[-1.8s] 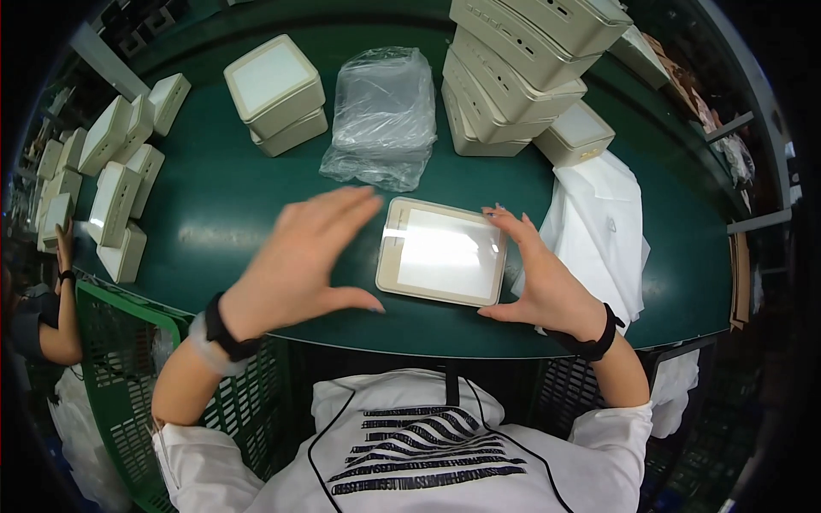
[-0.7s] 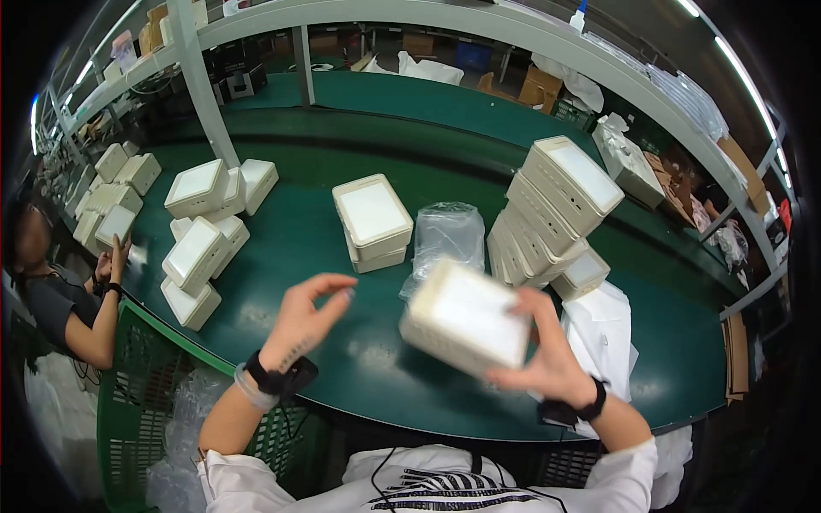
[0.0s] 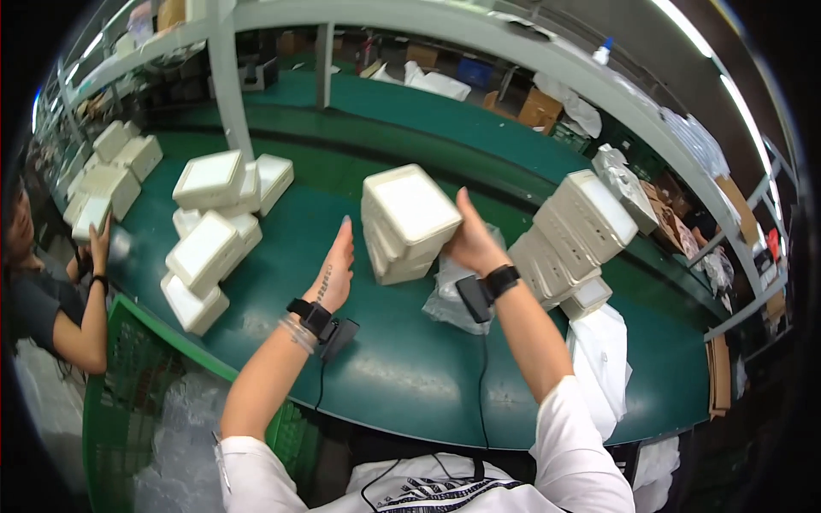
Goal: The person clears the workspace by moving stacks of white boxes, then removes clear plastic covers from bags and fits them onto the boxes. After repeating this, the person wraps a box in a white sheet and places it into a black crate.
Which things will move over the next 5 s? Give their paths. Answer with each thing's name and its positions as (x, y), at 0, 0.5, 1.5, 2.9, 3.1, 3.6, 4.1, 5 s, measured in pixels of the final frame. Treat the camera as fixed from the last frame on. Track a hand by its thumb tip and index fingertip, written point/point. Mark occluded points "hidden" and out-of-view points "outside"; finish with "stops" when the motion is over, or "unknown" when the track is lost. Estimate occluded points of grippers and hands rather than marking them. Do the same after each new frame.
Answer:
cream box with white panel: (410, 212) (430, 212) (420, 214) stops
cream box with white panel: (204, 253) (204, 253) (300, 235) (528, 361) (517, 358) (533, 348) stops
cream box with white panel: (209, 180) (209, 180) hidden (374, 320) (455, 366) (452, 355) (446, 351) (464, 335)
cream box with white panel: (194, 304) (194, 304) (194, 304) (194, 304) (194, 304) (194, 304) (200, 303) (519, 430)
left hand: (353, 230)/(359, 236) (369, 209)/(374, 201) (280, 280)/(316, 185) (343, 349)/(374, 282) (431, 389)/(460, 329) (179, 318)/(193, 256) (181, 307)/(206, 265) (496, 457)/(532, 402)
right hand: (457, 192)/(429, 201) (466, 242)/(449, 239) (470, 421)/(463, 405) (532, 396)/(537, 337) (532, 393)/(534, 336) (533, 413)/(533, 374) (463, 377)/(451, 320) (568, 421)/(595, 379)

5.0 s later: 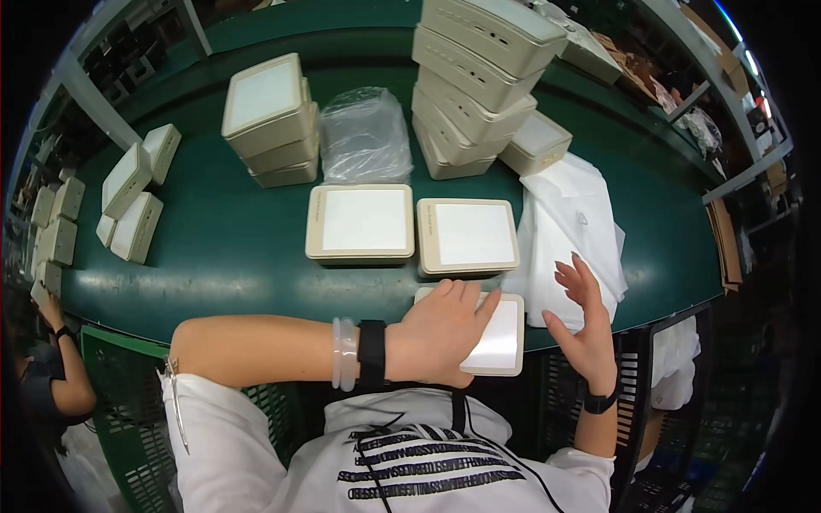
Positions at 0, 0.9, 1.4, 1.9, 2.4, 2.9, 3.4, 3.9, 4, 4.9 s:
cream box with white panel: (477, 332) (462, 318) stops
clear plastic bag: hidden hidden (374, 137) (400, 106) (358, 187) (436, 271) (387, 298) (235, 279) (129, 299) hidden
clear plastic cover: hidden hidden hidden (395, 113) (360, 179) (443, 263) (427, 265) (455, 271) (474, 263) (409, 329)
clear plastic cover: hidden hidden hidden (397, 114) (359, 179) (442, 263) (427, 265) (452, 270) (470, 263) (398, 328)
left hand: (458, 371)/(489, 291) (370, 271)/(362, 232) (352, 290)/(361, 278) (348, 268)/(362, 254) (303, 270)/(328, 236) (359, 318)/(385, 295) (352, 334)/(377, 310) (166, 280)/(168, 280) (111, 320)/(112, 316) (419, 403)/(364, 251)
right hand: (546, 313)/(573, 250) (509, 234)/(501, 199) (397, 119)/(411, 120) (439, 86)/(431, 98) (511, 237)/(492, 201) (523, 393)/(531, 208) (412, 393)/(390, 336) (531, 285)/(527, 241) (538, 281)/(534, 242) (475, 336)/(461, 295)

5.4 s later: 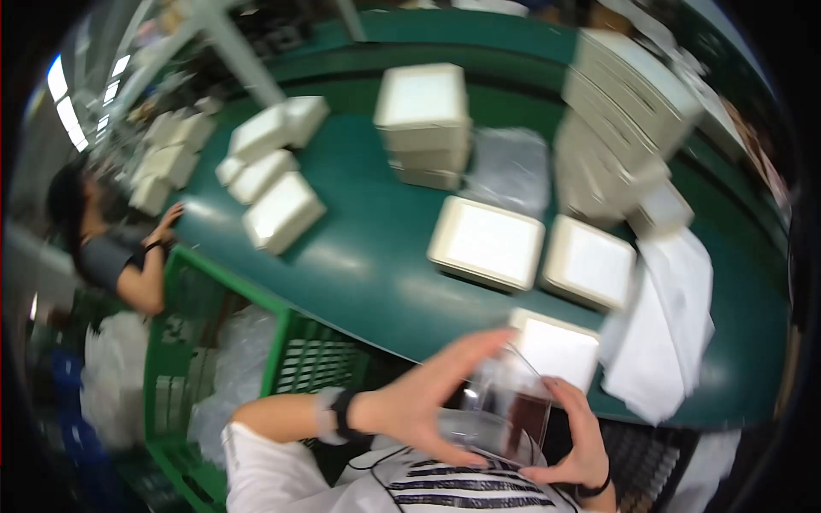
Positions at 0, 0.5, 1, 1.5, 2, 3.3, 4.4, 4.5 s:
cream box with white panel: (590, 263) (590, 263) (590, 263) (590, 263) (590, 263) (588, 268) (430, 69) (431, 70)
clear plastic cover: (505, 408) (547, 364) stops
clear plastic cover: (485, 410) (469, 387) (482, 376) (498, 355) (586, 257) (587, 269) (428, 60) (430, 59)
left hand: (470, 459)/(502, 325) (439, 429)/(492, 335) (443, 424)/(501, 332) (461, 397)/(524, 304) (590, 306)/(619, 242) (536, 299)/(563, 225) (452, 82)/(399, 83) (453, 81)/(400, 83)
right hand: (525, 460)/(559, 380) (560, 420)/(585, 356) (562, 417)/(587, 343) (556, 414)/(586, 332) (586, 424)/(612, 388) (613, 321)/(625, 246) (561, 378)/(577, 315) (553, 388)/(568, 319)

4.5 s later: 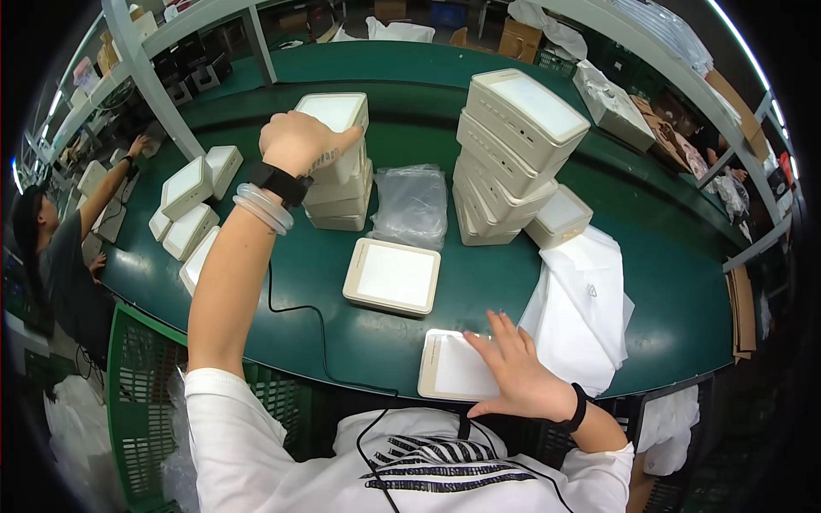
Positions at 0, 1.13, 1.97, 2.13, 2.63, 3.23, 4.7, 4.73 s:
cream box with white panel: (331, 128) (314, 153) stops
cream box with white panel: (393, 276) (393, 276) (483, 307) (494, 308) stops
cream box with white panel: (467, 366) (301, 100) (309, 104) stops
cream box with white panel: (196, 267) (196, 267) (232, 265) (318, 288) (370, 315) stops
clear plastic cover: (467, 366) (297, 86) (305, 91) stops
clear plastic bag: (410, 205) (410, 205) (410, 205) (410, 205) (410, 205) (412, 211) (474, 315) (470, 315)
left hand: (352, 135)/(305, 138) (202, 261)/(188, 248) (238, 290)/(229, 223) (302, 324)/(317, 244) (441, 213)/(395, 178) (421, 243)/(380, 189) (476, 380)/(426, 245) (484, 385)/(434, 249)
right hand: (478, 389)/(476, 330) (302, 117)/(334, 49) (502, 345)/(512, 274) (511, 351)/(526, 281) (497, 373)/(505, 330) (500, 370)/(499, 341) (523, 376)/(518, 290) (521, 378)/(516, 295)

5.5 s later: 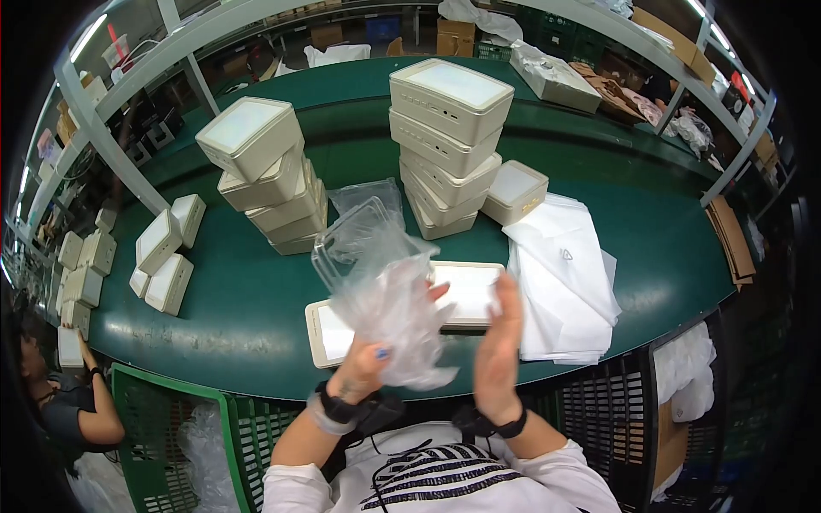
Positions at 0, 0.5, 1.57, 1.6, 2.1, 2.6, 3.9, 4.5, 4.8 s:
clear plastic bag: (391, 308) (317, 421) hidden hidden hidden hidden hidden hidden hidden
clear plastic cover: (364, 260) (407, 310) (391, 362) (392, 362) (396, 358) (402, 358) (403, 345) (409, 349) (411, 346)
clear plastic cover: (364, 260) (406, 310) (386, 364) (387, 365) (376, 365) (380, 368) (383, 358) (383, 360) (388, 363)
left hand: (392, 356)/(420, 272) (277, 433)/(290, 408) (382, 439)/(287, 330) (384, 439)/(289, 331) (391, 432)/(307, 342) (396, 428)/(319, 341) (398, 414)/(320, 326) stops
right hand: (467, 351)/(500, 281) (462, 297)/(452, 266) (446, 343)/(440, 315) (444, 343)/(440, 317) (446, 330)/(447, 311) (449, 333)/(445, 320) (443, 311)/(433, 276) (454, 304)/(434, 281) (451, 310)/(435, 284)

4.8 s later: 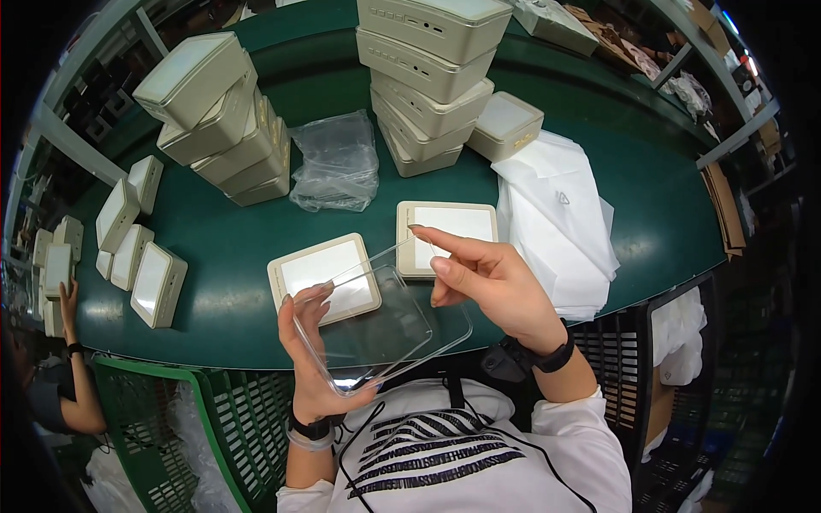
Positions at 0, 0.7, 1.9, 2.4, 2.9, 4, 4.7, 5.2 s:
cream box with white panel: (446, 237) (446, 237) (446, 237) (446, 237) (448, 242) (444, 240) (438, 233) (175, 49)
clear plastic cover: (389, 309) (452, 241) (443, 237) (443, 237) (448, 240) (445, 238) (439, 219) (173, 32)
clear plastic cover: (363, 328) (401, 382) (438, 358) (439, 359) (328, 314) (377, 378) (276, 404) (220, 307)
left hand: (381, 382)/(287, 292) (429, 381)/(388, 289) (471, 358)/(416, 280) (470, 362)/(414, 280) (379, 357)/(346, 245) (426, 368)/(394, 272) (255, 419)/(302, 277) (137, 300)/(194, 244)
right hand: (435, 265)/(415, 232) (502, 218)/(499, 202) (467, 238)/(427, 218) (509, 217)/(485, 181) (492, 291)/(487, 193) (484, 286)/(479, 194) (480, 281)/(464, 173) (167, 57)/outside

